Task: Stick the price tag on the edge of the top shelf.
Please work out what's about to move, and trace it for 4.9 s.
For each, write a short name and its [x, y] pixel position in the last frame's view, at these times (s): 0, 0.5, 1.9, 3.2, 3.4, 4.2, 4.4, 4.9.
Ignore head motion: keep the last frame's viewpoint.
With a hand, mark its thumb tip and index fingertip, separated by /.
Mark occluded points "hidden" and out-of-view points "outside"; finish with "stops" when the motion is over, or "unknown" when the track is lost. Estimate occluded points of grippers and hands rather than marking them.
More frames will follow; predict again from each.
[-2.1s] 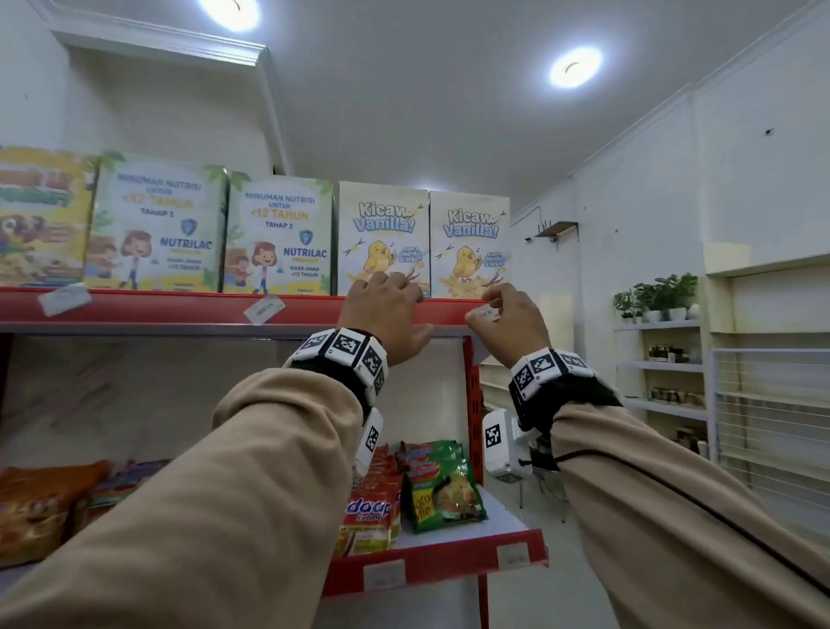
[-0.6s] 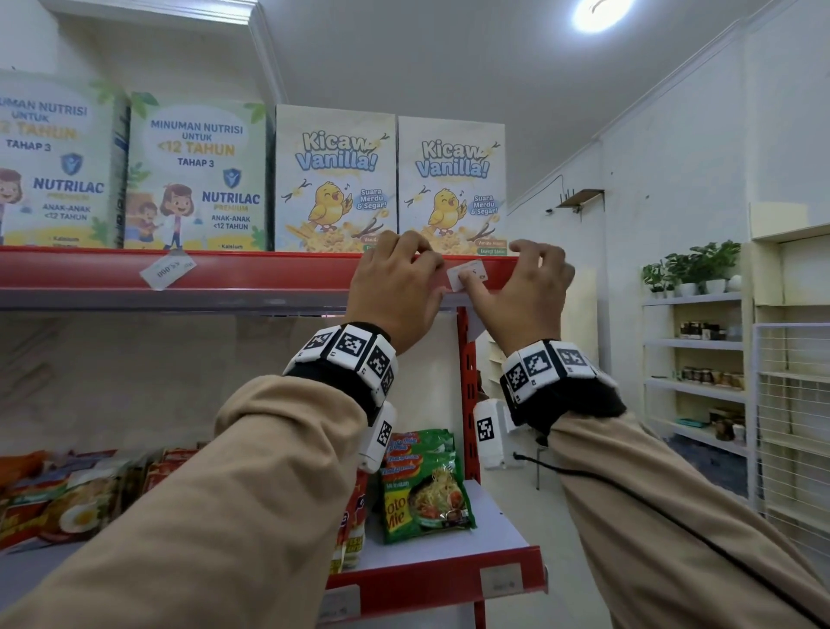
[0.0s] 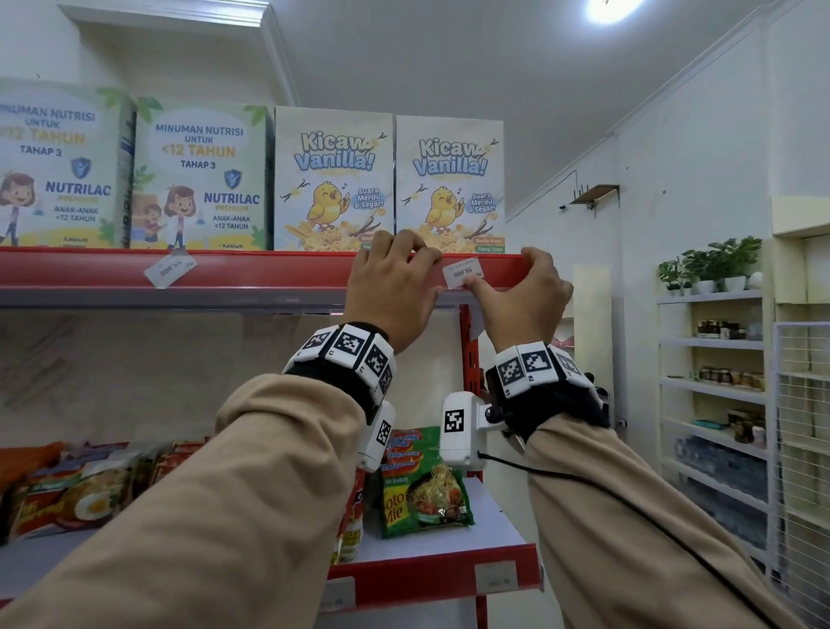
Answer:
white price tag: [462, 272] [467, 277] [452, 225] [401, 247] [398, 256] [396, 274] stops
left hand: [438, 287]/[430, 254] [436, 280]/[427, 253] [403, 241]/[391, 258] [393, 269]/[380, 252] [391, 260]/[380, 233] [385, 255]/[379, 256] stops
right hand: [467, 271]/[524, 250] [469, 277]/[501, 263] [450, 217]/[452, 207] [417, 237]/[411, 235] [405, 245]/[398, 245] [402, 259]/[404, 261] stops

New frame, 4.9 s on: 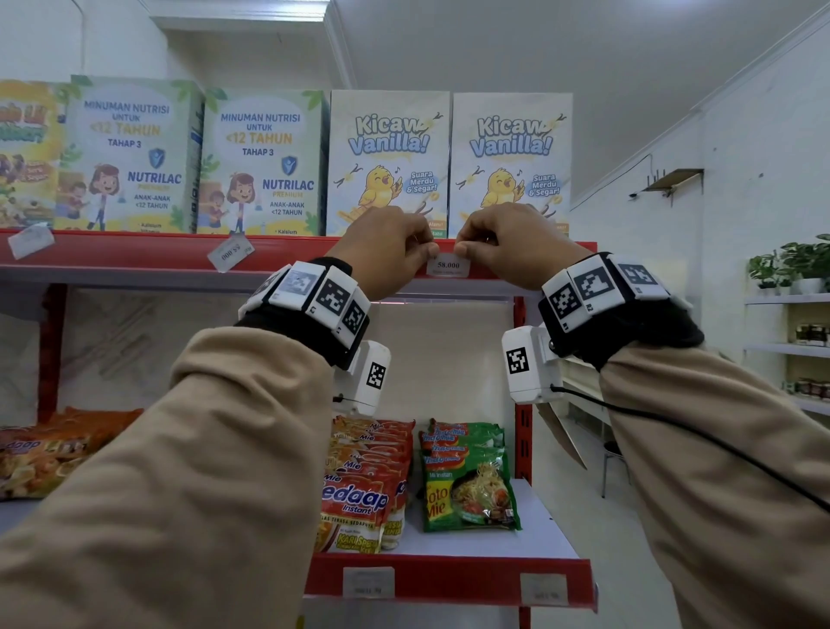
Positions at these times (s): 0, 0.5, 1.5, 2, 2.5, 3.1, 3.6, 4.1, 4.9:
white price tag: [230, 252] [230, 252] [230, 252] [227, 252] [219, 235] [199, 245] [190, 217] [175, 241] [172, 258]
left hand: [437, 241]/[426, 245] [428, 244]/[422, 240] [198, 262]/[192, 228] [196, 261]/[190, 236] [164, 219]/[184, 226] [164, 224]/[172, 230] [163, 247]/[155, 232] [156, 249]/[148, 228] [155, 251]/[153, 243]
right hand: [455, 242]/[458, 245] [458, 253]/[451, 242] [230, 257]/[255, 239] [203, 226]/[224, 228] [195, 206]/[197, 209] [178, 263]/[193, 240] [193, 211]/[188, 208] [171, 230]/[162, 228] [173, 245]/[180, 247]

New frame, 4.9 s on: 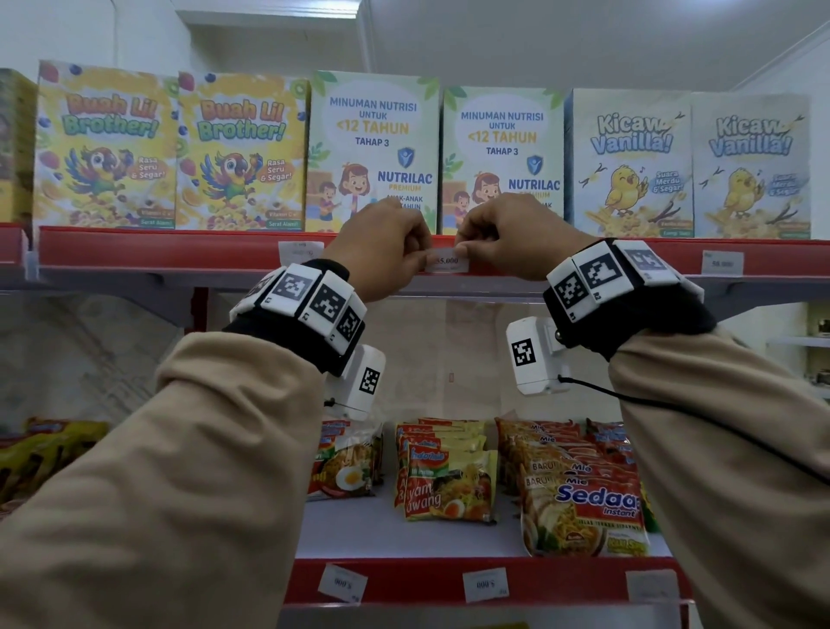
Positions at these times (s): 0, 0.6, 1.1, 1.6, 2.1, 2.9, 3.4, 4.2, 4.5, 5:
white price tag: [301, 253] [301, 253] [301, 253] [301, 253] [298, 257] [262, 195] [243, 225] [252, 243] [245, 251] [197, 203]
left hand: [436, 253]/[427, 245] [432, 258]/[421, 240] [367, 257]/[365, 228] [262, 263]/[261, 226] [263, 265]/[260, 232] [220, 207]/[233, 233] [232, 226]/[236, 231] [248, 252]/[241, 252] [247, 255]/[238, 243] [161, 253]/[151, 230]
right hand: [457, 248]/[457, 249] [458, 249]/[460, 234] [391, 253]/[406, 237] [299, 260]/[321, 234] [295, 259]/[289, 238] [259, 184]/[258, 177] [241, 212]/[254, 199] [261, 231]/[257, 223] [252, 241]/[245, 235] [213, 188]/[209, 191]

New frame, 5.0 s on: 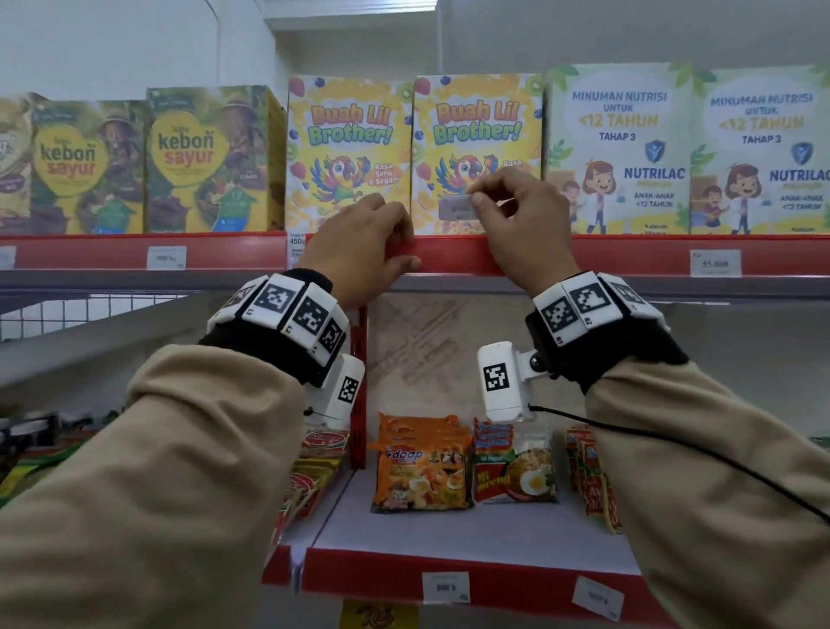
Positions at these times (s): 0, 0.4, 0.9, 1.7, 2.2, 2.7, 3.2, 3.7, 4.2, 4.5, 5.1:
white price tag: [458, 208] [413, 241] [413, 255] [410, 234] [408, 249] [409, 260] stops
left hand: [424, 259]/[410, 236] [401, 255]/[389, 223] [401, 250]/[390, 243] [394, 248]/[389, 232] [395, 247]/[384, 248] [393, 247]/[385, 252] [390, 252]/[382, 250] [389, 248]/[382, 251] [381, 263]/[372, 238] [377, 256]/[359, 229] [257, 267]/[265, 240]
right hand: [484, 193]/[475, 196] [424, 222]/[417, 227] [421, 236]/[429, 244] [427, 229]/[429, 230] [421, 250]/[429, 246] [423, 248]/[429, 250] [422, 247]/[427, 247] [423, 249]/[427, 247] [423, 249]/[431, 234] [421, 247]/[436, 236] [297, 256]/[299, 230]

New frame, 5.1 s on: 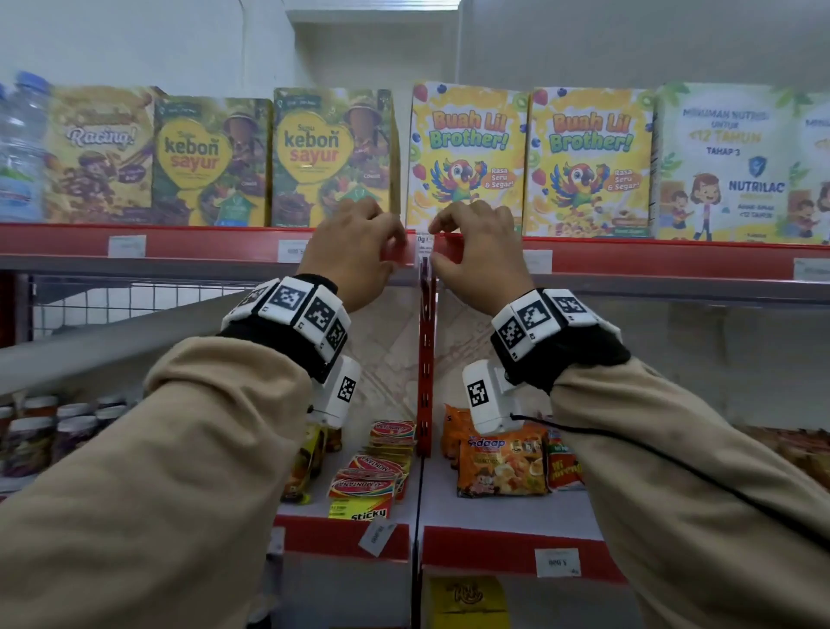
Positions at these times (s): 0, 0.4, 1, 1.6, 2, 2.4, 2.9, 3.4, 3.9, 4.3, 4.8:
white price tag: [292, 250] [292, 250] [292, 250] [292, 250] [286, 252] [298, 248] [248, 199] [251, 217] [252, 205] [252, 228] [254, 244]
left hand: [392, 262]/[398, 237] [353, 277]/[360, 235] [287, 262]/[288, 228] [258, 250]/[256, 224] [260, 250]/[251, 228] [237, 233]/[243, 229] [221, 199]/[226, 229] [237, 223]/[236, 221] [230, 232]/[231, 224] [233, 233]/[236, 215] [237, 237]/[237, 231]
right hand: [435, 253]/[434, 229] [375, 270]/[398, 229] [343, 252]/[383, 234] [274, 254]/[304, 234] [284, 249]/[278, 237] [280, 231]/[285, 232] [257, 199]/[268, 182] [253, 205]/[247, 202] [269, 196]/[261, 193] [265, 218]/[259, 215] [267, 233]/[270, 235]

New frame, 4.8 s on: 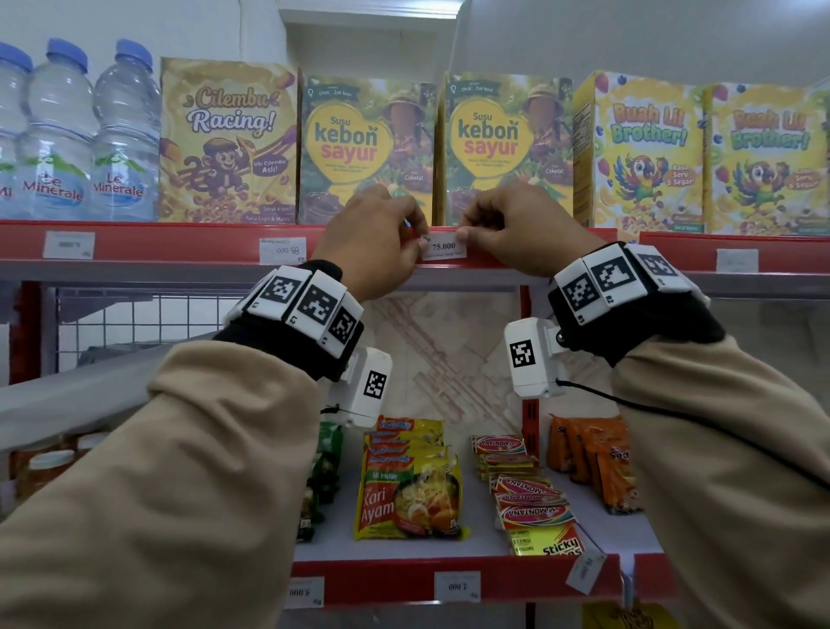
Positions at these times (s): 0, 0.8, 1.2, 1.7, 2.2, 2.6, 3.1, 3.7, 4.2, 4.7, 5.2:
white price tag: [281, 250] [281, 250] [281, 250] [281, 250] [281, 250] [281, 250] [276, 249] [277, 199] [249, 223] [247, 214] [230, 212]
left hand: [427, 238]/[423, 231] [423, 240]/[413, 228] [420, 239]/[409, 223] [351, 244]/[365, 222] [254, 252]/[249, 220] [251, 254]/[238, 219] [250, 254]/[239, 218] [215, 201]/[232, 220] [234, 233]/[226, 236] [225, 236]/[220, 219] [213, 247]/[194, 196]
right hand: [460, 233]/[461, 235] [464, 240]/[464, 226] [463, 244]/[466, 236] [382, 244]/[389, 233] [308, 250]/[329, 232] [270, 247]/[269, 228] [252, 251]/[266, 230] [264, 195]/[275, 184] [260, 205]/[264, 200] [257, 212]/[252, 205] [231, 208]/[235, 206]

